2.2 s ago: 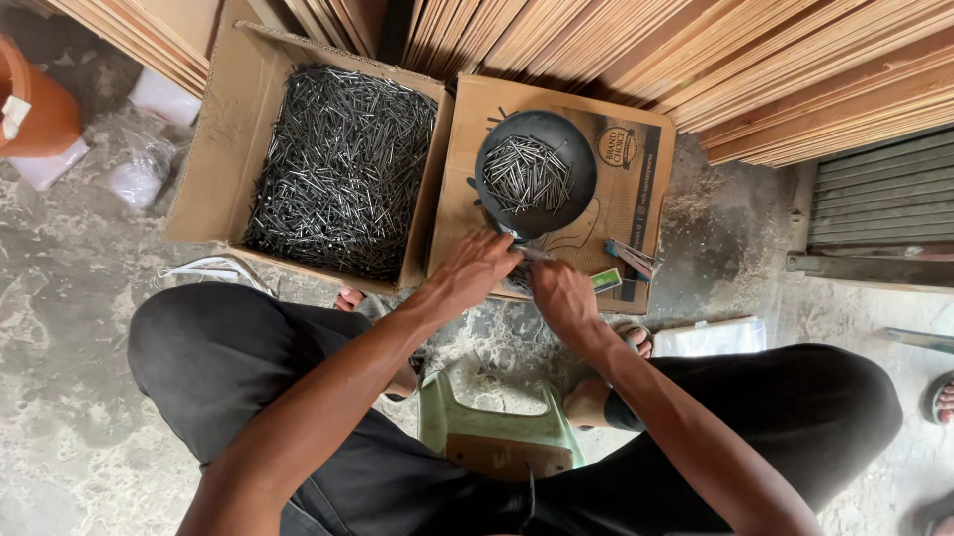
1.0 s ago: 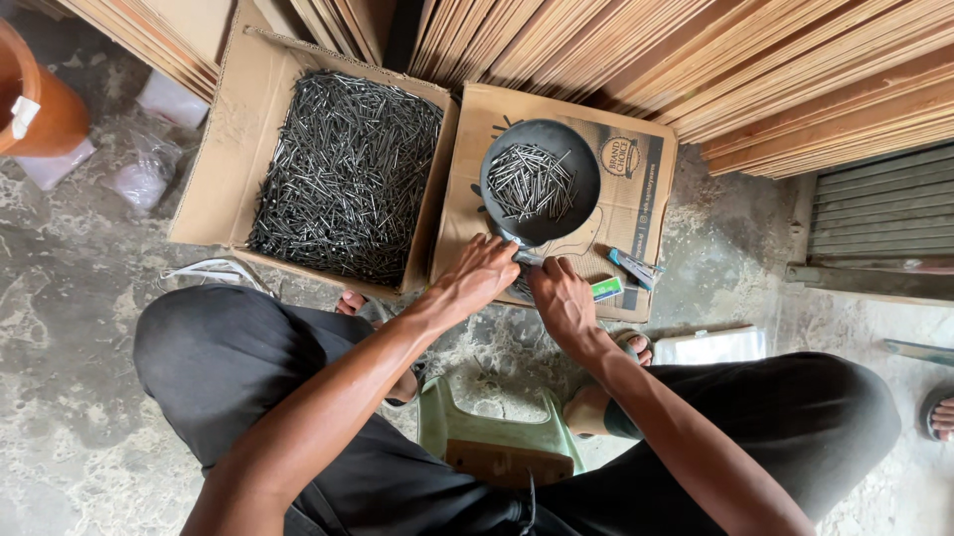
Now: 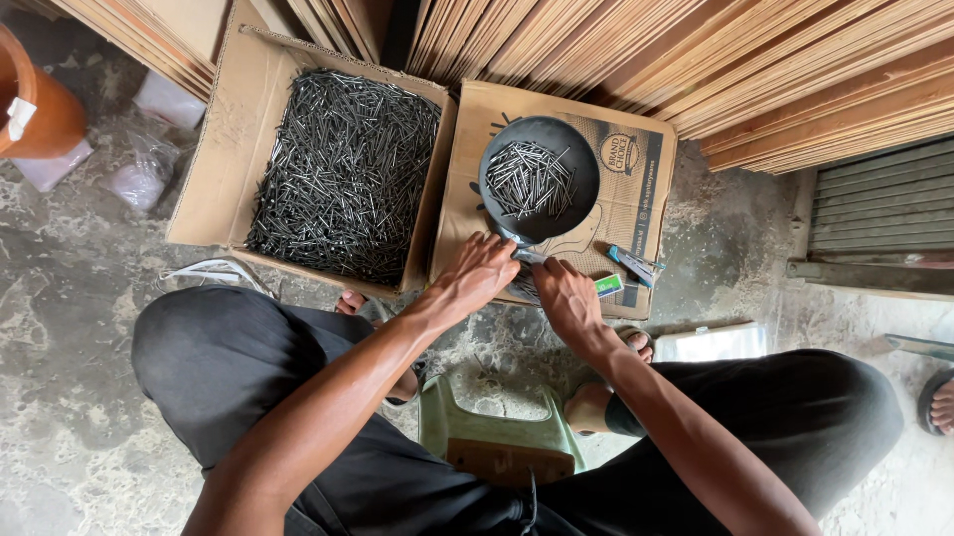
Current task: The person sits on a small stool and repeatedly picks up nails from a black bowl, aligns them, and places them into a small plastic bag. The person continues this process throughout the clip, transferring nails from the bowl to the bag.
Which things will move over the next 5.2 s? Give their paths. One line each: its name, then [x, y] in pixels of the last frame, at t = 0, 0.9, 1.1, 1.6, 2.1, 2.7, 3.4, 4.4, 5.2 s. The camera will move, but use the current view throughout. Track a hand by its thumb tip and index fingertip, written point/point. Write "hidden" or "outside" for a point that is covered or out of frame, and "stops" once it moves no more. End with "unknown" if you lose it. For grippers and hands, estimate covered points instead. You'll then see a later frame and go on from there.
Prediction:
small bunch of steel nails: hidden hidden hidden hidden hidden [521, 201] [546, 203] [540, 286] [531, 286]
left hand: [509, 266]/[500, 274] [504, 266]/[505, 273] [502, 266]/[505, 271] [506, 266]/[501, 276] [508, 263]/[501, 272] [509, 264]/[499, 274] [504, 265]/[497, 277] [507, 289]/[495, 296] [503, 289]/[497, 297]
right hand: [539, 288]/[538, 287] [528, 273]/[529, 276] [529, 273]/[535, 276] [561, 220]/[559, 213] [548, 207]/[541, 203] [517, 214]/[521, 205] [547, 205]/[548, 203] [540, 295]/[541, 292] [534, 295]/[534, 292]

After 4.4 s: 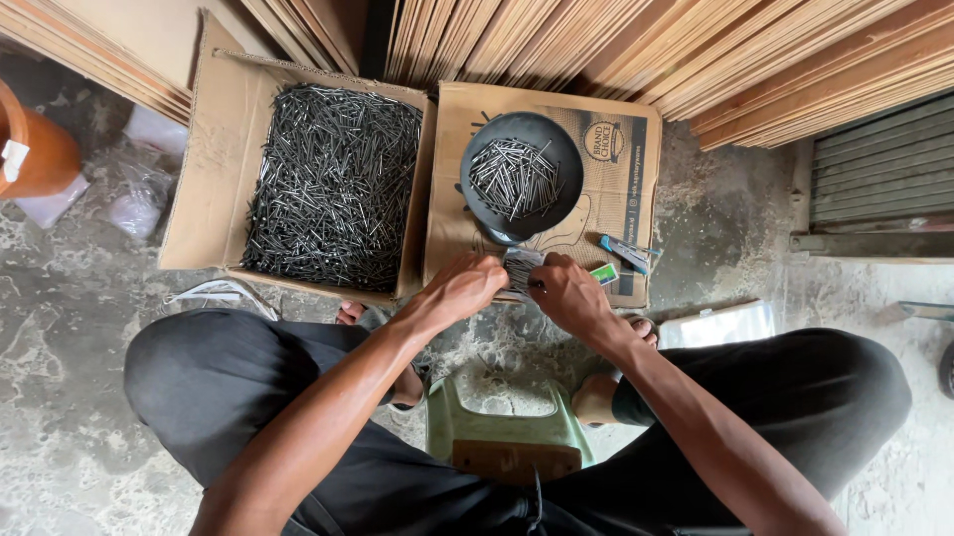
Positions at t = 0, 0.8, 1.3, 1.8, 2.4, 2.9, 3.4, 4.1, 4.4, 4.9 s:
small bunch of steel nails: hidden hidden hidden hidden hidden hidden hidden hidden [506, 201] [525, 186]
left hand: [497, 289]/[486, 296] [492, 289]/[488, 297] [492, 284]/[486, 291] [495, 274]/[485, 286] [496, 271]/[483, 281] [506, 274]/[508, 262] [499, 276]/[499, 267] stops
right hand: [531, 292]/[533, 288] [525, 292]/[525, 289] [527, 282]/[526, 277] [521, 280]/[516, 273] [527, 278]/[523, 275] [530, 280]/[534, 276] [499, 208]/[505, 201] [497, 216]/[513, 211] [495, 212]/[508, 207] [522, 185]/[525, 175]

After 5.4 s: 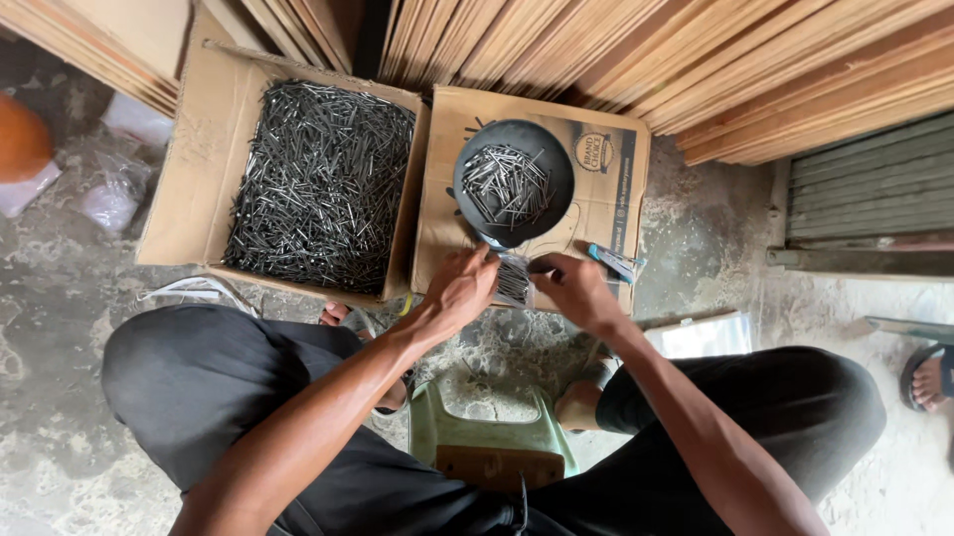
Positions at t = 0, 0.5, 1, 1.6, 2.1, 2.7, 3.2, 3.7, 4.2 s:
right hand: [530, 284]/[526, 271] [509, 281]/[510, 275] [513, 281]/[518, 282] [510, 280]/[517, 279] [510, 282]/[516, 282] [518, 289]/[520, 281] [510, 285]/[511, 281] [542, 234]/[541, 233] [526, 215]/[518, 196]

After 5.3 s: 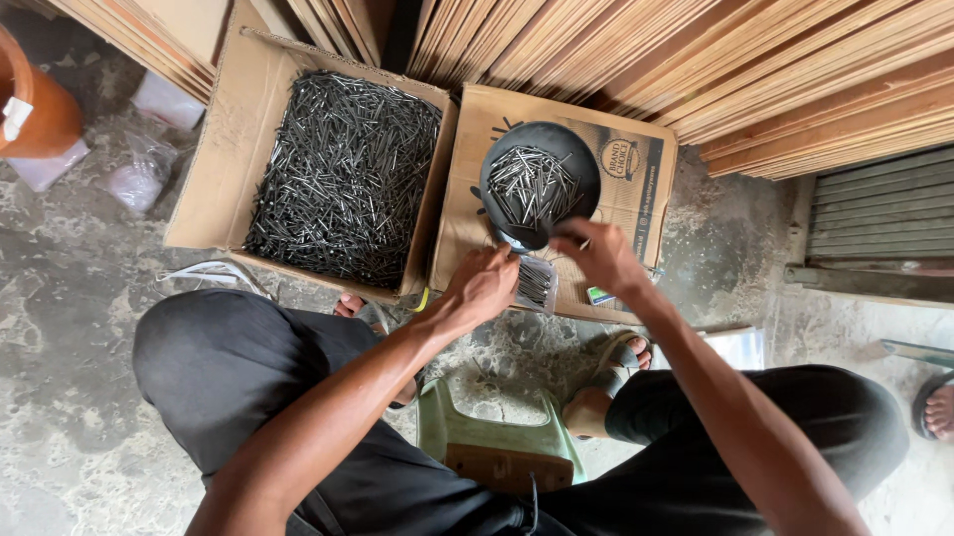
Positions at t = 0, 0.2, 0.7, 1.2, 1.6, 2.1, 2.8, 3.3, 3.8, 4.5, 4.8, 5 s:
small bunch of steel nails: [550, 237] [541, 280] [537, 286] [532, 286] [540, 287] [544, 286] hidden hidden hidden hidden hidden hidden
right hand: [551, 248]/[552, 235] [539, 288]/[541, 278] [538, 298]/[535, 287] [529, 299]/[535, 293] [536, 297]/[540, 291] [544, 296]/[547, 291] [544, 294]/[546, 290] [531, 301]/[537, 297] [533, 300]/[537, 299] [539, 227]/[539, 221] [506, 216]/[514, 210] [505, 217]/[516, 210]

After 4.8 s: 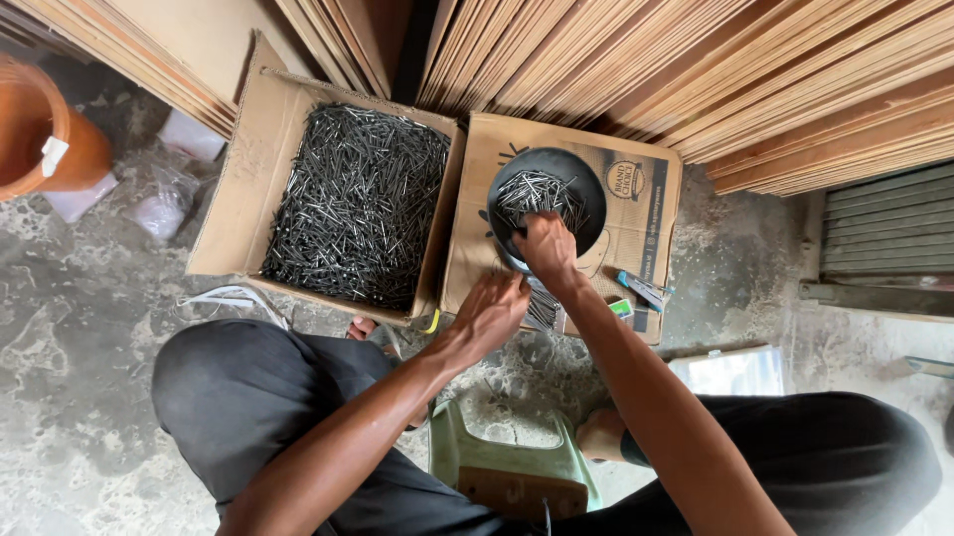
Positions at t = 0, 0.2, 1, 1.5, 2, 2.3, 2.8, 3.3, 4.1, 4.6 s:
small bunch of steel nails: hidden hidden hidden hidden hidden [564, 274] [544, 305] stops
right hand: [514, 239]/[522, 233] [513, 240]/[524, 232] [538, 247]/[547, 242] [528, 234]/[534, 237] [521, 245]/[539, 224] [556, 283]/[560, 280] [541, 318]/[553, 315] [545, 319]/[558, 320] [539, 320]/[550, 316] [540, 322]/[549, 317]

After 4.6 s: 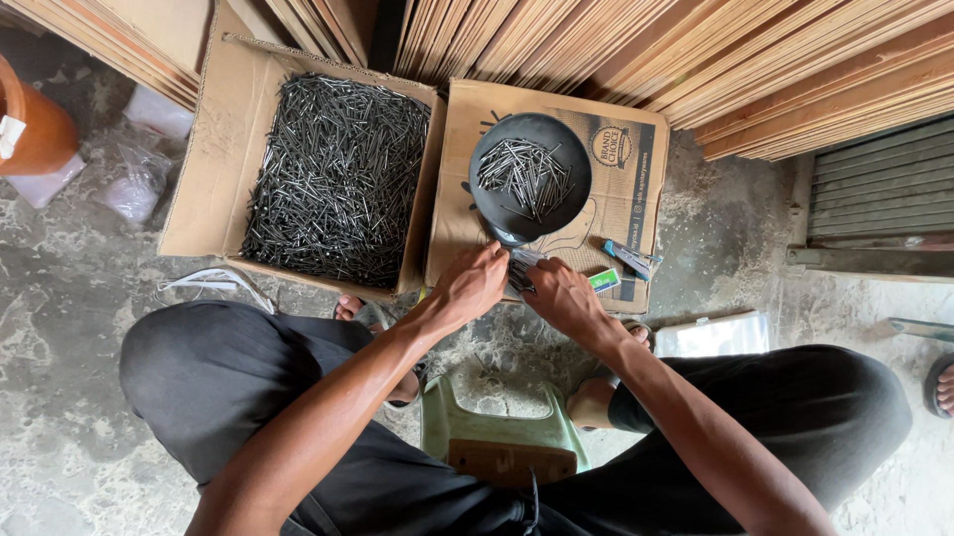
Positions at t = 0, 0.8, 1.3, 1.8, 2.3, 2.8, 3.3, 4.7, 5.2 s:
small bunch of steel nails: hidden hidden hidden hidden hidden [528, 198] [530, 190] [530, 274] [528, 275]
left hand: [498, 276]/[499, 268] [498, 277]/[500, 268] [498, 294]/[520, 288] [490, 282]/[502, 290] [491, 280]/[498, 289] [487, 283]/[497, 294] [487, 280]/[497, 291] stops
right hand: [526, 293]/[535, 288] [528, 286]/[537, 287] [536, 280]/[537, 279] [535, 208]/[530, 187] [518, 207]/[518, 197] [526, 205]/[529, 199] [526, 196]/[528, 189] [534, 285]/[536, 281] [532, 284]/[533, 278]

